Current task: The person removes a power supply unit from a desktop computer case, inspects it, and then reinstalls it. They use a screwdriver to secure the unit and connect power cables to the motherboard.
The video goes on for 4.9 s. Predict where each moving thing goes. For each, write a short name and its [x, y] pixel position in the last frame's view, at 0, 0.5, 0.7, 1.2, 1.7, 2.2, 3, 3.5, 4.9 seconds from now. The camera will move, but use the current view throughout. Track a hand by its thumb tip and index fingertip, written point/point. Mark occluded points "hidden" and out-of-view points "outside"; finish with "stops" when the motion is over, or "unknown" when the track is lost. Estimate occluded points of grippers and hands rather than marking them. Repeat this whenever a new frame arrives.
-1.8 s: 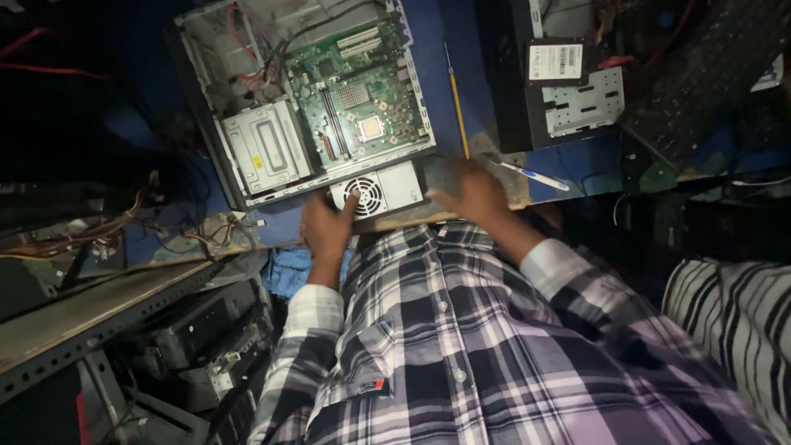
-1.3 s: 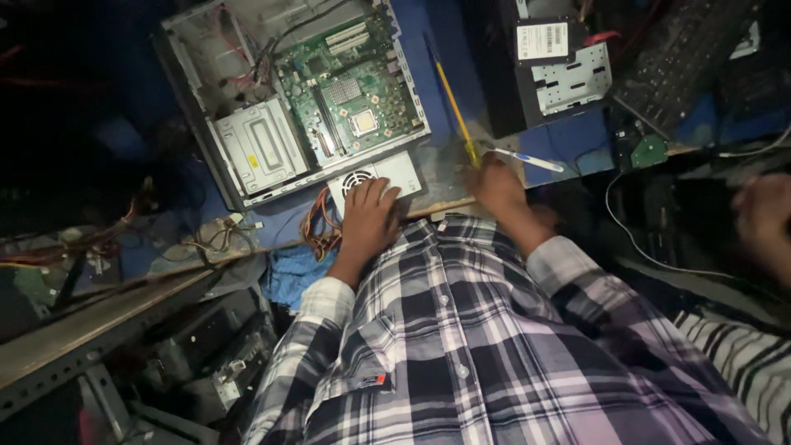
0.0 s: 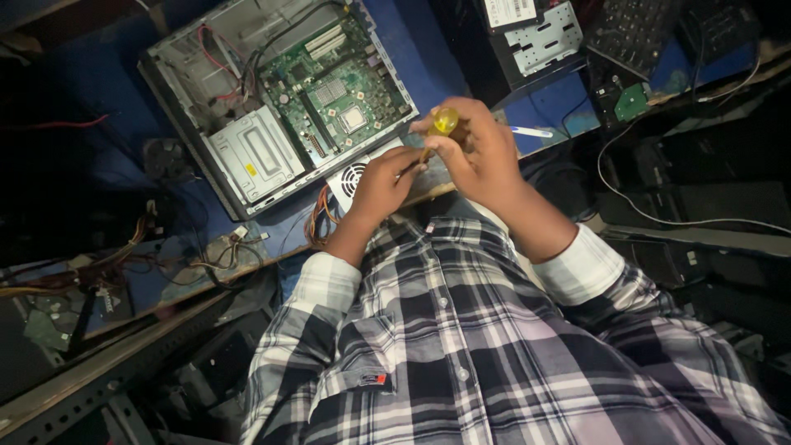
silver power supply unit: [367, 177] [367, 173] [368, 173] [364, 174] [381, 169] [372, 172] stops
long yellow screwdriver: [434, 138] [437, 136] [435, 161] [419, 175] [453, 133] [437, 159] [412, 200] [407, 199] [435, 174]
left hand: [422, 169]/[426, 153] [418, 170]/[424, 153] [409, 178]/[425, 163] [413, 192]/[411, 173] [402, 199]/[407, 170] [407, 195]/[408, 172] [404, 197]/[399, 164] [400, 200]/[401, 184] [408, 196]/[411, 176]
right hand: [432, 137]/[439, 109] [431, 145]/[439, 119] [420, 176]/[437, 149] [389, 201]/[426, 193] [416, 128]/[436, 150] [409, 156]/[409, 160] [379, 232]/[419, 218] [409, 168]/[410, 185] [411, 144]/[426, 153]

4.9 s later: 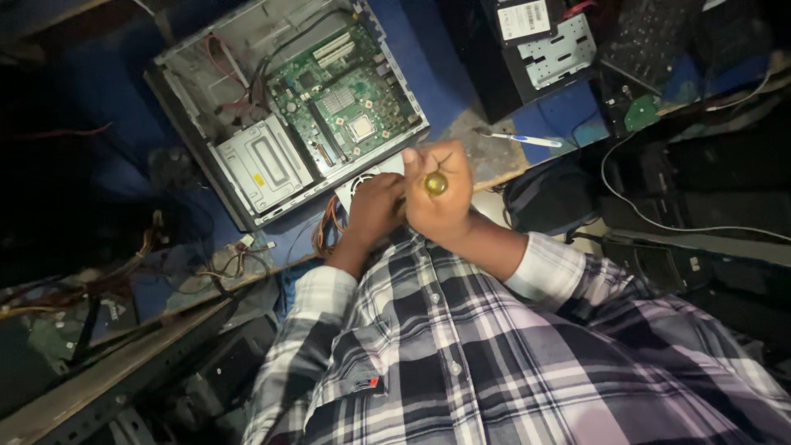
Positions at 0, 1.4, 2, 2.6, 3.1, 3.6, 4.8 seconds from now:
silver power supply unit: [374, 177] [375, 186] [376, 185] [367, 183] [368, 192] [369, 184] [369, 170]
left hand: [410, 205]/[413, 185] [448, 195]/[445, 172] [458, 179]/[449, 161] [428, 177]/[425, 166] [458, 190]/[442, 181] [421, 178]/[415, 177] [405, 175]/[396, 186]
right hand: [412, 155]/[426, 164] [395, 222]/[426, 216] [412, 143]/[430, 177] [378, 216]/[421, 210] [384, 179]/[420, 190] [389, 220]/[431, 225] [363, 198]/[410, 212]

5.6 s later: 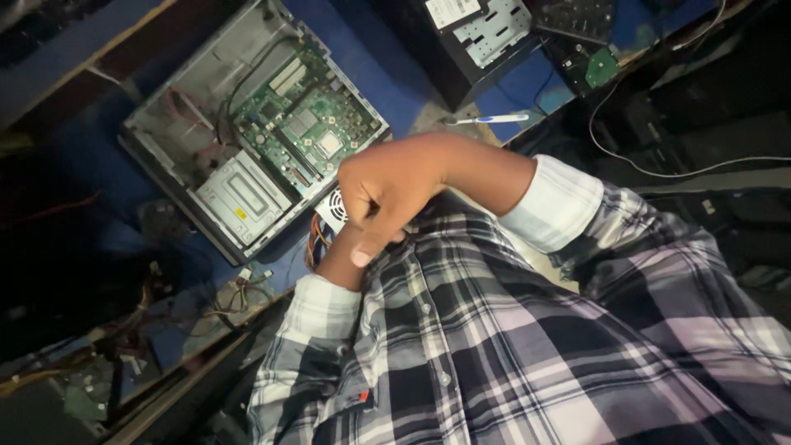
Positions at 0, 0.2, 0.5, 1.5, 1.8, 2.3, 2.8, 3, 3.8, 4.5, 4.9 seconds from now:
silver power supply unit: [335, 205] [330, 209] [370, 157] [336, 213] [338, 206] [338, 216] [330, 228] [329, 232] [344, 214] [344, 198] [349, 197]
long yellow screwdriver: hidden hidden hidden hidden hidden [372, 204] [373, 207] [374, 208] [375, 211] [374, 189] [450, 153]
left hand: [374, 185]/[377, 202] [329, 208]/[354, 212] [370, 176]/[372, 185] [383, 169]/[393, 184] [424, 193]/[424, 173] [414, 183]/[406, 171] [393, 194]/[387, 181] [399, 208]/[392, 175] [418, 195]/[409, 176] [386, 198]/[367, 170] [369, 206]/[349, 174]
right hand: [362, 257]/[404, 227] [333, 249]/[386, 216] [312, 204]/[360, 211] [328, 211]/[380, 209] [335, 181]/[376, 193] [357, 236]/[386, 217] [323, 242]/[357, 234] [325, 215]/[352, 223] [352, 247]/[387, 222] [359, 129]/[384, 157] [416, 165]/[423, 157]

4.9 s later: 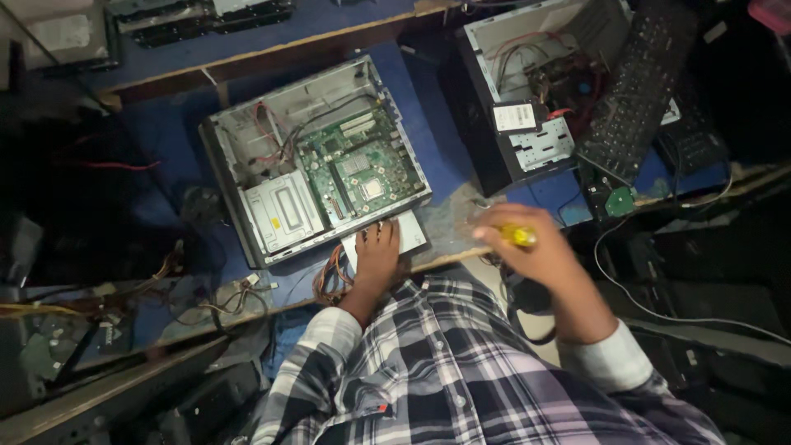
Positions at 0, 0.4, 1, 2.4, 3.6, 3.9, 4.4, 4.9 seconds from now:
silver power supply unit: [386, 241] [385, 255] [381, 268] [358, 300] [361, 300] [367, 295] [381, 290] [405, 280]
long yellow screwdriver: [507, 232] [460, 205] [446, 210] [453, 186] stops
left hand: [400, 256]/[393, 222] [405, 277]/[394, 239] [396, 302]/[354, 247] [388, 342]/[338, 265] [401, 349]/[326, 274] [398, 348]/[337, 273] [410, 326]/[358, 267] [423, 319]/[375, 239]
right hand: [475, 232]/[480, 228] [467, 237]/[455, 230] [461, 240]/[446, 233] [384, 330]/[366, 250] [389, 342]/[376, 247] [405, 345]/[376, 246] [400, 321]/[382, 248] [411, 311]/[407, 246]

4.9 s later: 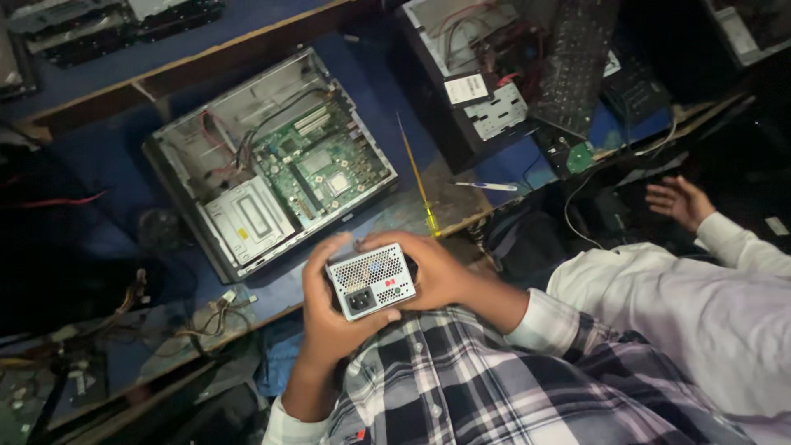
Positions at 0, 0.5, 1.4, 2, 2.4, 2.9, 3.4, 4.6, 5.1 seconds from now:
silver power supply unit: [371, 281] [377, 265] [350, 264] [350, 271] [351, 271] [350, 272] [340, 266] [352, 268] [333, 279]
left hand: [395, 317]/[332, 245] [372, 282]/[334, 231] [351, 298]/[332, 275] [349, 299]/[324, 274] [351, 302]/[324, 277] [351, 307]/[328, 279] [348, 305]/[332, 285] [348, 305]/[308, 266] [339, 328]/[289, 292]
right hand: [383, 311]/[367, 246] [391, 297]/[384, 224] [367, 296]/[353, 214] [372, 302]/[351, 217] [373, 304]/[353, 220] [371, 308]/[355, 216] [373, 287]/[350, 222] [389, 281]/[369, 214] [384, 266]/[354, 223]

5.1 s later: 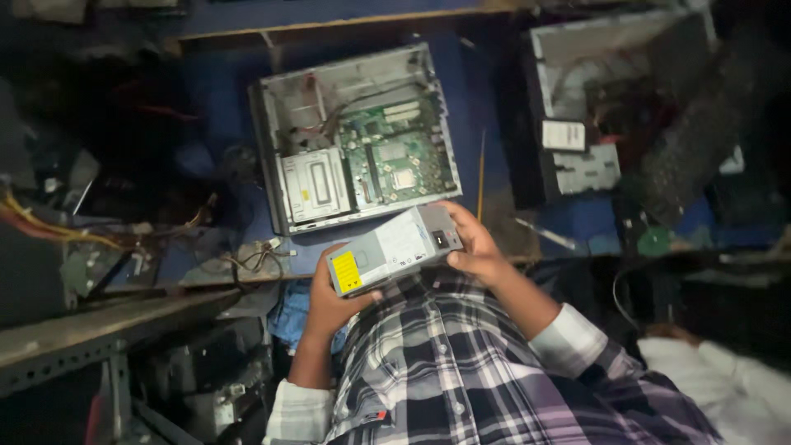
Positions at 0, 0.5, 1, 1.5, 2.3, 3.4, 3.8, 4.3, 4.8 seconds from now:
silver power supply unit: [393, 250] [354, 255] [287, 257] [240, 266] [264, 255] [254, 260] [233, 284] [241, 285] [256, 271]
open computer case with green motherboard: [356, 140] [356, 140] [349, 150] [356, 150] [369, 186] stops
black internal cable bundle: [361, 98] [361, 98] [361, 98] [361, 98] [361, 98] [349, 177] [322, 201] [318, 202] [337, 219]
left hand: [378, 295]/[347, 246] [337, 297]/[314, 269] [272, 306]/[253, 276] [241, 316]/[186, 282] [261, 300]/[208, 273] [257, 306]/[208, 282] [239, 325]/[186, 310] [248, 327]/[199, 311] [262, 312]/[217, 293]
right hand: [449, 257]/[433, 207] [405, 262]/[393, 208] [395, 252]/[386, 218] [389, 253]/[385, 219] [409, 204]/[416, 182] [332, 193]/[334, 203] [314, 280]/[327, 278] [324, 246]/[328, 237] [357, 186]/[364, 160]

